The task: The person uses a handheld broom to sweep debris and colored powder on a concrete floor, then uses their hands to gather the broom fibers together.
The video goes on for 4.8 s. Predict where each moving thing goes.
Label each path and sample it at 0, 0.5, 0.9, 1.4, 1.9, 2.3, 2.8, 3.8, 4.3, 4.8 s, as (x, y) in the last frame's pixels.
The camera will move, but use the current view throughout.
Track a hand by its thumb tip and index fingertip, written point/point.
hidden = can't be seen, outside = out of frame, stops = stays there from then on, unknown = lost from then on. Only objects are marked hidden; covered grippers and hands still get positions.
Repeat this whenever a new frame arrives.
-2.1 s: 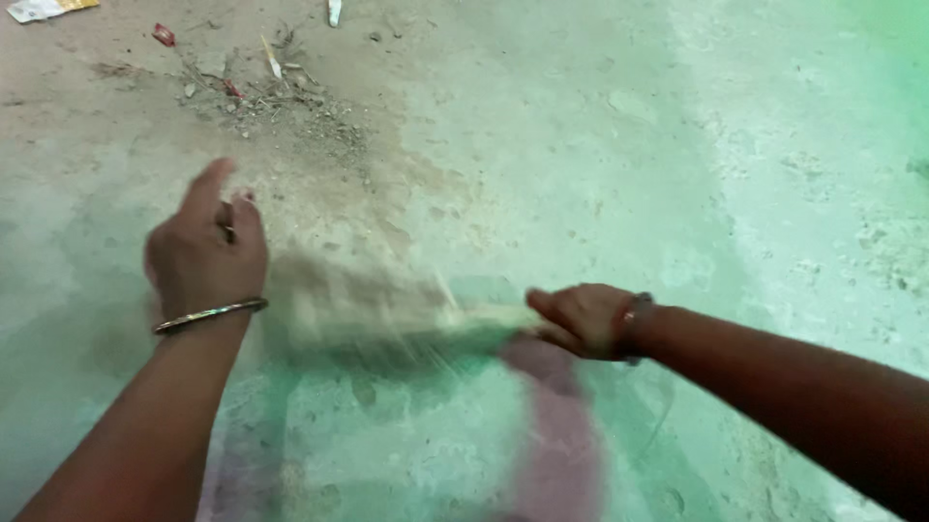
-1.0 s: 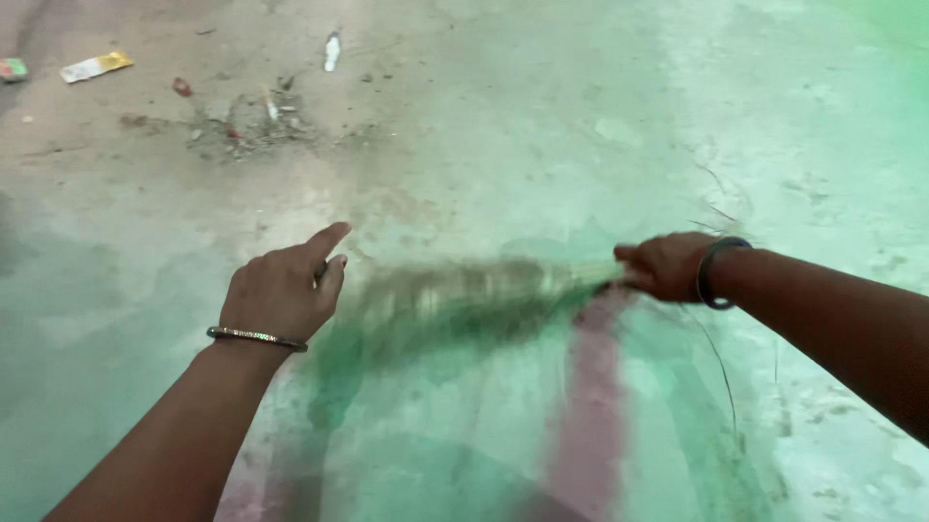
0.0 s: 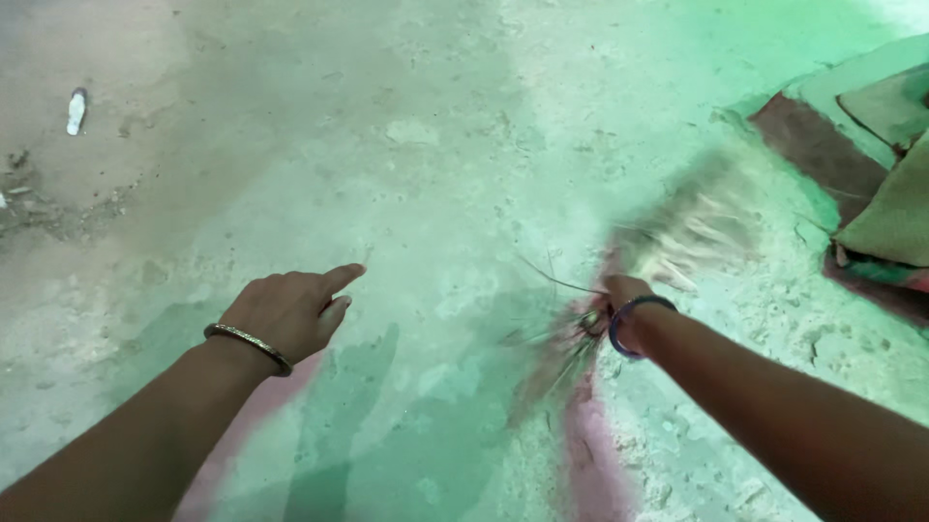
dried palm-leaf hand broom: (665, 246) (682, 205) (506, 113) (489, 175) (614, 183) (585, 126) (469, 199) (642, 124) (659, 79) (482, 130)
left hand: (339, 302)/(356, 272) (360, 282)/(364, 248) (334, 260)/(341, 229) (364, 185)/(379, 155) (424, 221)/(429, 193) (416, 202)/(415, 175) (473, 158)/(468, 134) (434, 211)/(420, 194) (455, 162)/(440, 150) (432, 145)/(424, 126)
right hand: (607, 283)/(599, 297) (603, 245)/(600, 247) (538, 187)/(547, 197) (546, 229)/(558, 238) (612, 273)/(611, 277) (619, 217)/(625, 226) (536, 246)/(543, 246) (635, 194)/(643, 204) (719, 131)/(741, 144) (573, 162)/(581, 161)

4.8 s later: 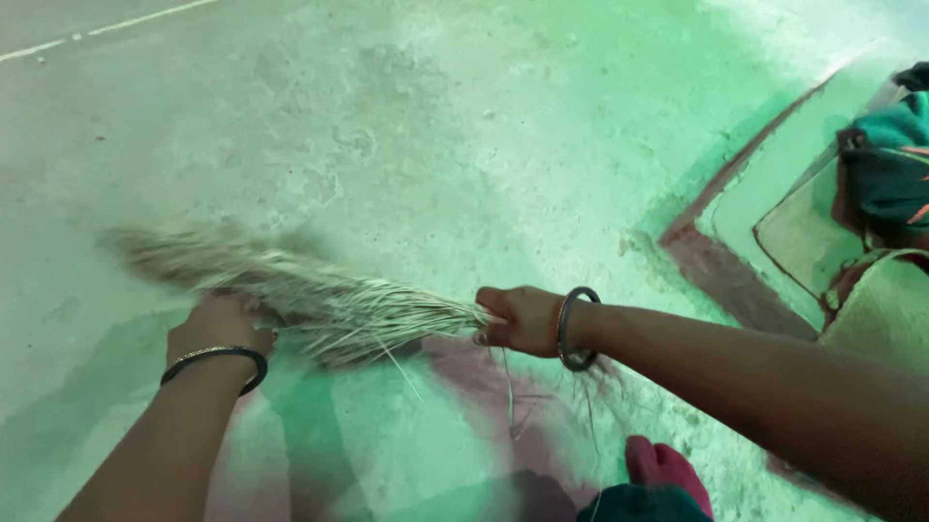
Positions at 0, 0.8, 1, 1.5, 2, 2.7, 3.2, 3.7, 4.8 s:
dried palm-leaf hand broom: (341, 304) (354, 265) (563, 109) (342, 236) (433, 158) (584, 119) (464, 74) (399, 149) (230, 45)
left hand: (271, 332)/(254, 299) (277, 312)/(260, 273) (269, 301)/(251, 260) (296, 304)/(276, 263) (260, 341)/(241, 286) (214, 333)/(197, 267) (239, 219)/(241, 164) (252, 233)/(216, 217) (79, 330)/(63, 299)
right hand: (481, 332)/(491, 314) (494, 279)/(503, 274) (575, 182)/(579, 196) (462, 254)/(469, 246) (482, 247)/(495, 232) (579, 204)/(575, 204) (534, 145)/(544, 149) (477, 216)/(484, 206) (304, 125)/(324, 131)

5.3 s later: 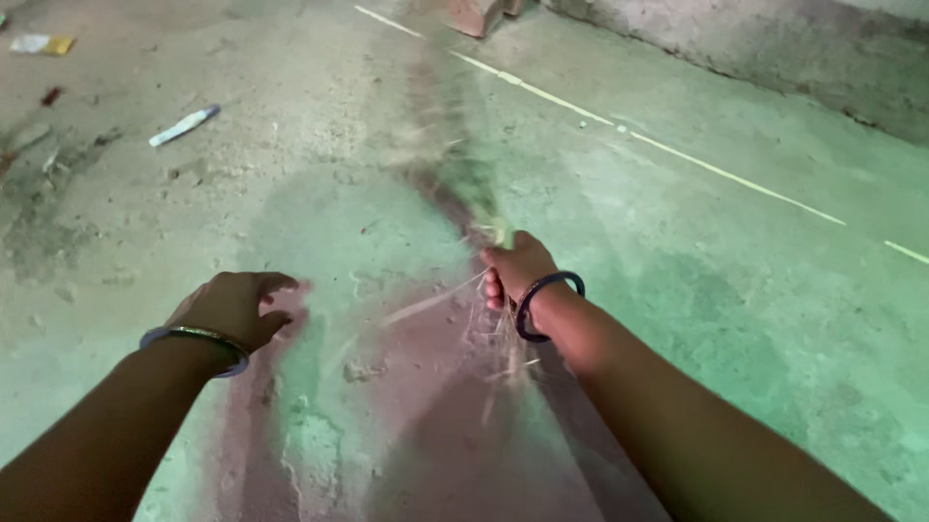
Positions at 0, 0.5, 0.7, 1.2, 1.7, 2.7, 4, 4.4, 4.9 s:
dried palm-leaf hand broom: (467, 177) (385, 344) (389, 324) (278, 302) (295, 158) (433, 259) (342, 477) (166, 251) (118, 262)
left hand: (288, 317)/(291, 284) (286, 260)/(291, 245) (250, 273)/(254, 252) (207, 304)/(206, 294) (310, 260)/(274, 219) (357, 301)/(352, 292) (185, 291)/(192, 273) (79, 329)/(90, 307) outside
right hand: (489, 261)/(501, 265) (488, 347)/(502, 326) (487, 285)/(485, 264) (365, 290)/(385, 271) (357, 242)/(366, 247) (398, 271)/(403, 290) (430, 407)/(399, 388) (270, 261)/(280, 248) (243, 258)/(246, 241)

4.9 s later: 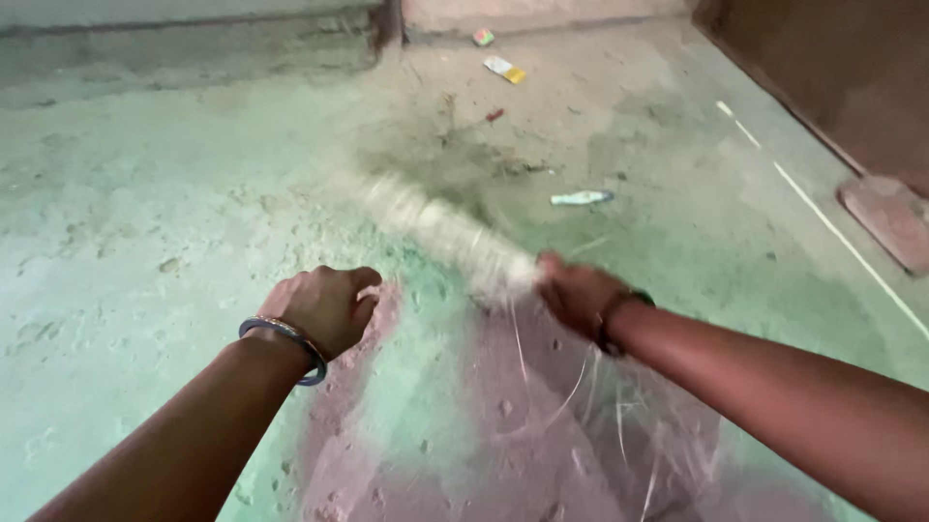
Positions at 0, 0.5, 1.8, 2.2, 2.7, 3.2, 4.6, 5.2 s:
dried palm-leaf hand broom: (462, 241) (518, 347) (545, 321) (477, 344) (440, 270) (388, 297) (445, 263) (440, 243)
left hand: (368, 301)/(374, 284) (384, 316)/(392, 299) (457, 304)/(459, 302) (417, 304)/(421, 301) (387, 299)/(387, 306) (289, 266)/(291, 273) (347, 270)/(356, 273) (416, 277)/(401, 266)
right hand: (547, 290)/(549, 276) (617, 377)/(608, 356) (635, 339)/(624, 326) (566, 340)/(556, 310) (514, 306)/(517, 296) (471, 307)/(478, 296) (510, 276)/(519, 265) (490, 271)/(507, 267)

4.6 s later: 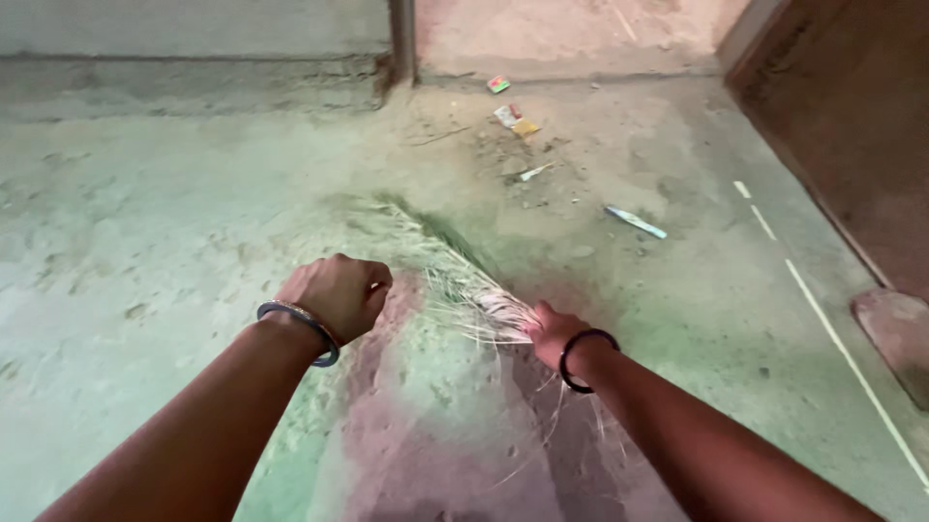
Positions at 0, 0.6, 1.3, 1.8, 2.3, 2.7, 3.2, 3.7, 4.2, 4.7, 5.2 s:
dried palm-leaf hand broom: (467, 290) (467, 271) (762, 373) (667, 375) (673, 326) (656, 312) (524, 375) (469, 351) (432, 320) (320, 282) (456, 240)
yellow and white wrapper: (515, 120) (515, 120) (515, 120) (515, 120) (515, 120) (515, 120) (515, 120) (515, 120) (428, 76) (417, 82) (417, 82)
green and red matchbox: (498, 84) (498, 84) (498, 84) (498, 84) (498, 84) (498, 84) (498, 84) (498, 84) (467, 81) (480, 95) (480, 95)
white tube with blue end: (636, 222) (636, 222) (636, 222) (636, 222) (509, 169) (494, 177) (494, 177) (507, 90) (496, 85) stops
small red wrapper: (515, 110) (515, 110) (515, 110) (515, 110) (515, 110) (515, 110) (515, 110) (515, 110) (481, 80) (494, 95) (494, 95)
small white scrap with yellow tip: (533, 173) (533, 173) (533, 173) (533, 173) (533, 173) (533, 173) (533, 173) (519, 119) stops
left hand: (374, 289)/(381, 293) (437, 304)/(425, 288) (501, 278)/(497, 248) (437, 308)/(420, 281) (452, 330)/(447, 299) (429, 344)/(422, 317) (407, 282)/(394, 285) (452, 201)/(433, 191) (439, 209)/(414, 199) (433, 205)/(410, 196) (400, 202)/(377, 194)
right hand: (530, 316)/(540, 306) (511, 309)/(528, 307) (711, 354)/(694, 362) (622, 371)/(597, 378) (653, 344)/(642, 354) (648, 336)/(635, 355) (649, 402)/(652, 394) (571, 335)/(557, 313) (534, 325)/(534, 311) (444, 331)/(434, 306) (496, 306)/(512, 288)

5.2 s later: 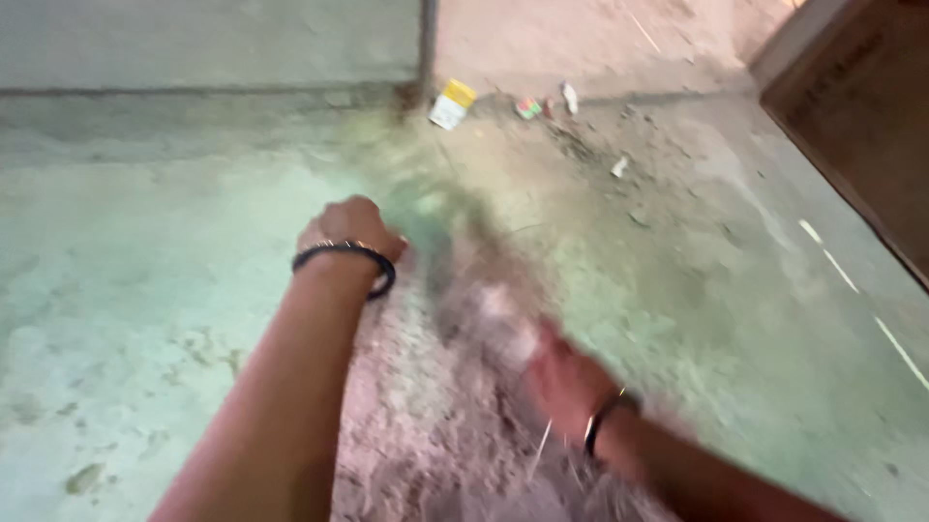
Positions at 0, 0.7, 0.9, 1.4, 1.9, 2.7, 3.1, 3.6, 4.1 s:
dried palm-leaf hand broom: (472, 276) (178, 363) (141, 366) (542, 236) (480, 243) (412, 355) (528, 265) (453, 269) (174, 306)
left hand: (401, 241)/(368, 230) (343, 260)/(316, 247) (331, 260)/(302, 249) (377, 271)/(351, 261) (405, 276)/(385, 264) (395, 234)/(388, 231) (362, 225)/(358, 216) (306, 240)/(298, 226) (315, 227)/(307, 214)
right hand: (533, 357)/(546, 327) (378, 459)/(350, 386) (284, 474)/(255, 413) (583, 323)/(589, 283) (569, 310)/(572, 273) (550, 380)/(546, 374) (598, 370)/(596, 337) (517, 353)/(512, 312) (339, 386)/(326, 338)

